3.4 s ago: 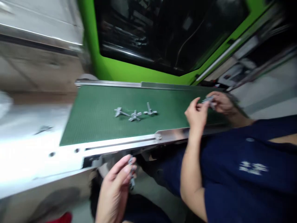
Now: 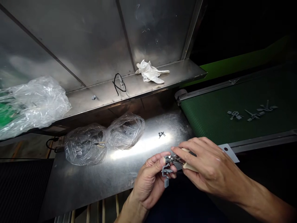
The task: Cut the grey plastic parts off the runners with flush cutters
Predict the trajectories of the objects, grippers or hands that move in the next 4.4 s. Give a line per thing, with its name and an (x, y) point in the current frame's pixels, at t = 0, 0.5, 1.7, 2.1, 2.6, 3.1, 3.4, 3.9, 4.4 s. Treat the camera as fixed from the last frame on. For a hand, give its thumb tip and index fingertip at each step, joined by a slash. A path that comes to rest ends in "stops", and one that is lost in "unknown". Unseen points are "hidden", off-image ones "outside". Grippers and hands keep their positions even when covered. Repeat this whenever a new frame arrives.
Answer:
flush cutters with cream handles: (181, 162) (197, 151) (195, 150) (197, 148) (197, 150) (196, 148) (196, 147) stops
grey plastic runner: (167, 171) (185, 162) (185, 159) (184, 160) (184, 158) (183, 157) (184, 156) (183, 155) (183, 154)
left hand: (166, 158)/(169, 155) (183, 149)/(185, 147) (183, 147)/(183, 146) (181, 147)/(183, 145) (181, 146)/(183, 143) (181, 145)/(183, 143) (181, 144)/(182, 142) (181, 142)/(183, 140) (181, 142)/(183, 139)
right hand: (186, 161)/(172, 151) (200, 151)/(189, 141) (199, 150)/(188, 141) (200, 150)/(190, 139) (201, 149)/(190, 139) (200, 148)/(189, 138) stops

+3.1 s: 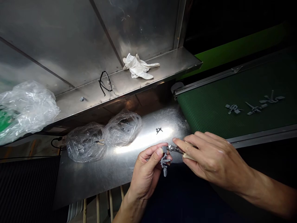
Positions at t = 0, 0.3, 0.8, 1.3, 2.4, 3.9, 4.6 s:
flush cutters with cream handles: (180, 151) (180, 150) (180, 148) (180, 148) (180, 148) (179, 162) (181, 149)
grey plastic runner: (165, 161) (165, 160) (165, 160) (165, 158) (166, 157) (158, 165) (161, 151)
left hand: (163, 149)/(166, 145) (163, 147)/(166, 145) (163, 146)/(167, 143) (163, 146)/(167, 142) (165, 146)/(167, 142) (164, 151)/(166, 148) (154, 153)/(152, 148)
right hand: (185, 151)/(174, 140) (185, 151)/(174, 140) (185, 149)/(175, 140) (185, 149)/(175, 139) (185, 148)/(174, 140) (181, 172)/(171, 174) (179, 160)/(174, 162)

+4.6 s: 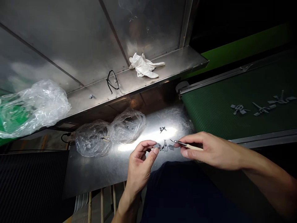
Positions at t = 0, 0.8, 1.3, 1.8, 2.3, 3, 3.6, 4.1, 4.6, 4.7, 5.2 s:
flush cutters with cream handles: (185, 145) (172, 156) (172, 156) (172, 159) (171, 160) (161, 155) (170, 148) (176, 151) (175, 157) (174, 158) (173, 159)
grey plastic runner: (164, 147) (160, 142) (163, 143) (164, 145) (165, 150) (151, 132) (151, 132) (151, 132) (151, 132) (153, 133) (154, 140)
small grey plastic part: hidden hidden hidden hidden hidden (146, 153) (142, 148) hidden hidden hidden hidden
left hand: (158, 148)/(156, 144) (155, 151)/(155, 148) (155, 154)/(156, 151) (154, 156)/(157, 153) (154, 158)/(157, 154) (147, 156)/(146, 155) (143, 148)/(142, 144) (149, 133)/(149, 133) (151, 129)/(148, 128) (152, 130)/(150, 128) (156, 139)/(155, 137)
right hand: (182, 156)/(177, 157) (167, 161)/(162, 159) (171, 161)/(162, 156) (172, 163)/(166, 160) (173, 162)/(168, 162) (160, 157)/(155, 160) (167, 151)/(163, 150) (173, 153)/(169, 151) (172, 159)/(169, 157) (171, 160)/(168, 158) (170, 162)/(167, 158)

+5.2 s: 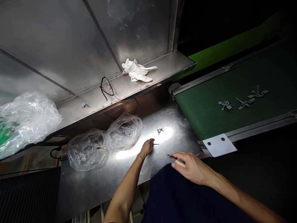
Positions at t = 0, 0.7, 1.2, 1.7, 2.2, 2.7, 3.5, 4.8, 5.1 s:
flush cutters with cream handles: (175, 160) (176, 158) (182, 146) (180, 142) (183, 139) (188, 161) (188, 164) (182, 159) (185, 155)
grey plastic runner: (154, 144) (158, 148) (162, 140) (175, 146) (176, 152) (176, 151) (176, 155) hidden hidden
left hand: (155, 143)/(154, 140) (159, 150)/(157, 146) (160, 140)/(162, 141) (167, 150)/(169, 154) (172, 154)/(174, 156) (171, 154)/(173, 151) (171, 156)/(175, 155) (165, 155)/(166, 152) (165, 157)/(164, 153)
right hand: (173, 163)/(170, 160) (174, 161)/(171, 156) (177, 146)/(174, 147) (173, 145)/(173, 143) (179, 144)/(175, 143) (185, 164)/(177, 160) (190, 163)/(182, 163) (180, 161)/(171, 159) (187, 156)/(176, 151)

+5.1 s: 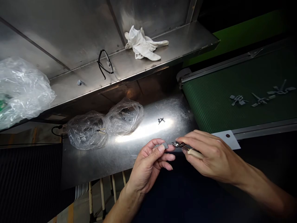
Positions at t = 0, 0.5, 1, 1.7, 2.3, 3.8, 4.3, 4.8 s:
left hand: (164, 147)/(164, 143) (167, 149)/(168, 144) (170, 150)/(170, 145) (168, 149)/(170, 145) (166, 144)/(172, 143) (168, 144)/(175, 145) (168, 143)/(174, 142) (169, 143)/(174, 142)
right hand: (188, 149)/(177, 142) (190, 148)/(178, 141) (190, 148)/(181, 142) (189, 148)/(180, 142) (190, 146)/(178, 140) (190, 149)/(181, 146) (193, 145)/(180, 143) (191, 147)/(179, 143)

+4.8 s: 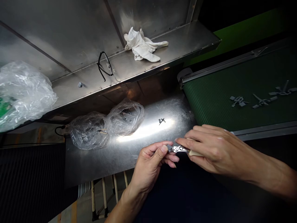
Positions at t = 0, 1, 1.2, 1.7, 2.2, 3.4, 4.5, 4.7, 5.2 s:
right hand: (190, 150)/(178, 145) (193, 148)/(180, 144) (191, 149)/(178, 142) (189, 149)/(180, 143) (190, 149)/(180, 145) (195, 146)/(182, 143) (193, 151)/(184, 148) (192, 152)/(184, 149) (194, 148)/(181, 144)

